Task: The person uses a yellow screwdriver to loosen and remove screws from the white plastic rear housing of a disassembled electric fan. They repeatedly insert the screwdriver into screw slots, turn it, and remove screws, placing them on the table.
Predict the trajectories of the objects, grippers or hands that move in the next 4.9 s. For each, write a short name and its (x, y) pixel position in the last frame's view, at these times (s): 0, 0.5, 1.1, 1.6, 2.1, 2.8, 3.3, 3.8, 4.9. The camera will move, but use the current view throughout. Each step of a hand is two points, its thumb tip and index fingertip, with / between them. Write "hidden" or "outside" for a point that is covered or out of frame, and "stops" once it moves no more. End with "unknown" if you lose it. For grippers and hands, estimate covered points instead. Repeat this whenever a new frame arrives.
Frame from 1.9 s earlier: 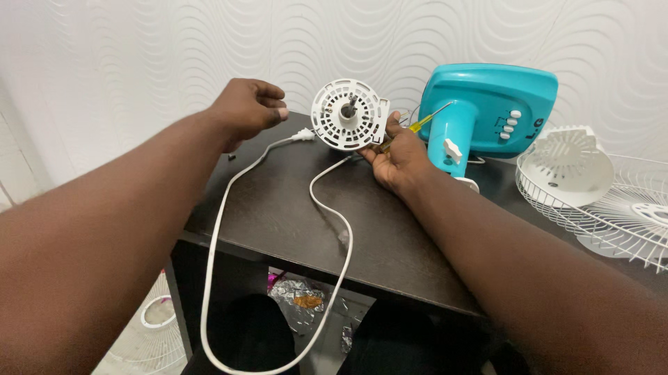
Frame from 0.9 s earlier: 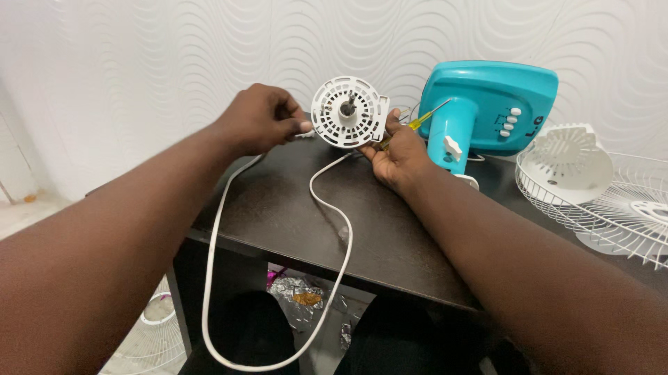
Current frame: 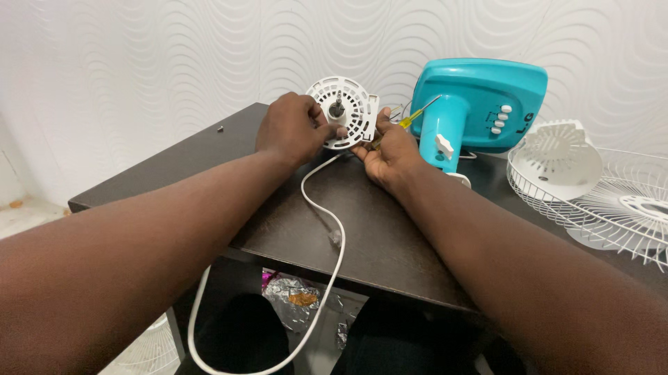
fan motor with white round plastic housing: (340, 112) (342, 111) (343, 110) (344, 110) (343, 110) (339, 104) (323, 95) (318, 95) (316, 94)
yellow screwdriver: (407, 122) (409, 122) (409, 123) (410, 123) (411, 124) (408, 122) (393, 105) (353, 81) (361, 106)
left hand: (345, 135)/(319, 134) (336, 131)/(332, 127) (339, 128)/(330, 126) (341, 129)/(329, 126) (326, 122)/(309, 99) (329, 92)/(329, 113) (312, 82)/(302, 103) (308, 82)/(294, 99) (308, 81)/(294, 97)
right hand: (384, 111)/(370, 113) (386, 115)/(372, 113) (388, 111)/(372, 112) (388, 115)/(374, 117) (387, 111)/(372, 111) (384, 110)/(369, 112) (371, 102)/(362, 117) (356, 82)/(355, 104) (342, 97)/(361, 118)

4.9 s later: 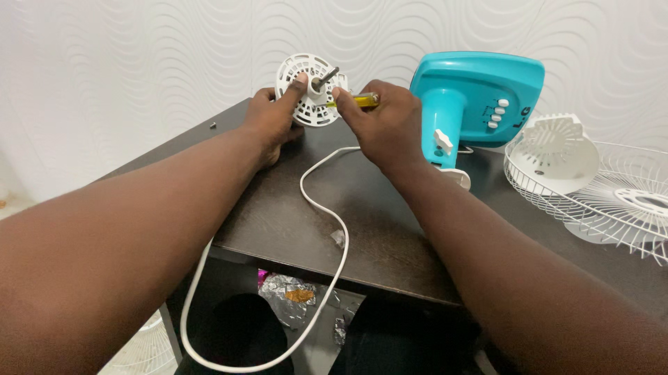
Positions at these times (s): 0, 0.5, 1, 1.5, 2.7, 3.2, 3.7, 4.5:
right hand: (336, 92)/(356, 114) (332, 99)/(340, 90) (332, 97)/(346, 98) (331, 96)/(362, 125) (332, 103)/(341, 103) (338, 105)/(349, 108) (337, 112)/(345, 106) (339, 115)/(352, 112)

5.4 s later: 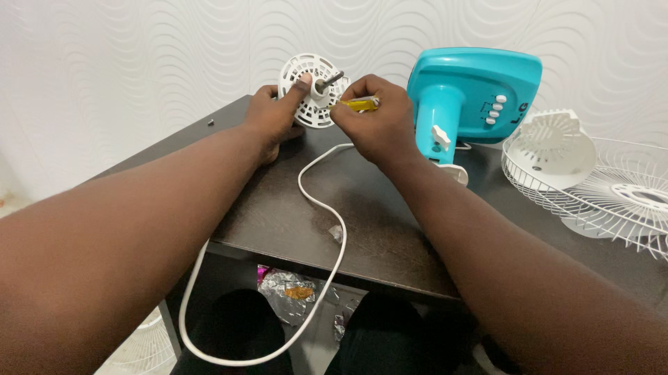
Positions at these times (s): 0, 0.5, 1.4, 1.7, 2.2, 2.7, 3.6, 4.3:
right hand: (338, 109)/(347, 106) (335, 99)/(351, 115) (337, 106)/(348, 107) (340, 88)/(353, 122) (340, 107)/(352, 110) (339, 92)/(351, 118) (339, 102)/(340, 99) (338, 104)/(348, 101)

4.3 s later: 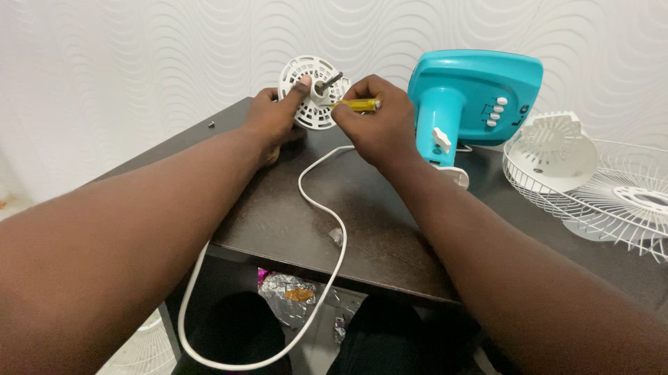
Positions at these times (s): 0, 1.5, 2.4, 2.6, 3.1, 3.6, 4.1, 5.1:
yellow screwdriver: (354, 104) (355, 107) (360, 100) (360, 101) (364, 104) (355, 108) (362, 101) (371, 135)
left hand: (305, 78)/(293, 93) (308, 79)/(294, 94) (311, 82)/(296, 96) (313, 83)/(296, 96) (311, 81)/(296, 94) (312, 82)/(296, 95) (314, 83)/(305, 98) (304, 73)/(314, 99)
right hand: (339, 107)/(349, 104) (337, 110)/(349, 112) (338, 96)/(349, 116) (337, 91)/(348, 112) (343, 105)/(351, 122) (337, 115)/(346, 118) (338, 100)/(346, 119) (371, 92)/(352, 104)

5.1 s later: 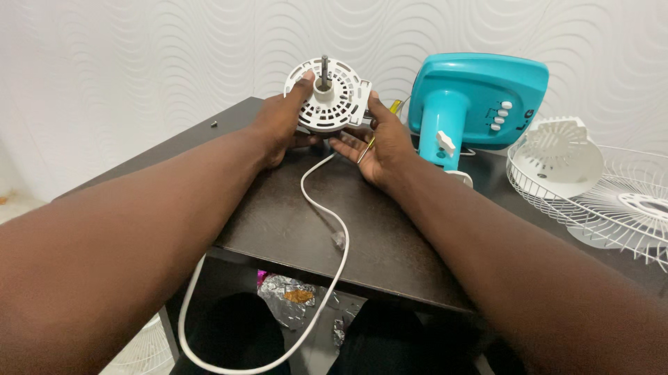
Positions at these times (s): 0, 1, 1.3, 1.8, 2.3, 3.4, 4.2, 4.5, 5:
fan motor with white round plastic housing: (326, 96) (333, 108) (334, 109) (340, 108) (354, 107) (353, 106) (346, 104) stops
yellow screwdriver: (374, 138) (400, 120) (402, 120) stops
left hand: (308, 74)/(317, 100) (212, 113)/(201, 106) (214, 118)/(208, 114) (325, 78)/(318, 74) (350, 115)/(347, 114) (346, 116)/(340, 118) (344, 113)/(337, 55) (344, 113)/(319, 65) (347, 116)/(325, 89)
right hand: (374, 94)/(355, 106) (379, 111)/(365, 112) (381, 109)/(368, 113) (386, 104)/(367, 109) stops

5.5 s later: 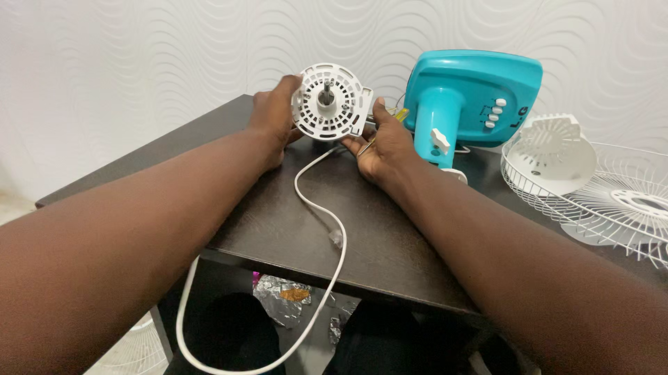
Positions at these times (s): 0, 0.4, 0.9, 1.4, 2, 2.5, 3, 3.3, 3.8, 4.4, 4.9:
fan motor with white round plastic housing: (330, 102) (327, 102) (319, 97) (308, 93) (308, 92) (309, 94) (308, 94) (310, 97) (293, 83) (299, 89) (302, 94)
yellow screwdriver: (401, 116) (399, 116) (374, 130) (383, 87) (370, 94) (366, 97) (363, 98) (369, 91) (344, 97) (333, 100) (335, 106)
left hand: (295, 74)/(290, 89) (319, 79)/(319, 96) (305, 72)/(310, 96) (294, 69)/(290, 94) (294, 68)/(288, 93) (294, 68)/(287, 94) (295, 69)/(291, 93) (299, 70)/(292, 90) (281, 61)/(267, 78) (292, 68)/(274, 78) (298, 73)/(277, 79)
right hand: (381, 101)/(361, 108) (382, 98)/(358, 106) (383, 94)/(361, 108) (378, 70)/(371, 89) (353, 96)/(359, 90) (347, 99)/(354, 91) (343, 92)/(356, 101) (343, 79)/(367, 79) (343, 101)/(352, 107) (343, 98)/(357, 117) (343, 102)/(356, 117)

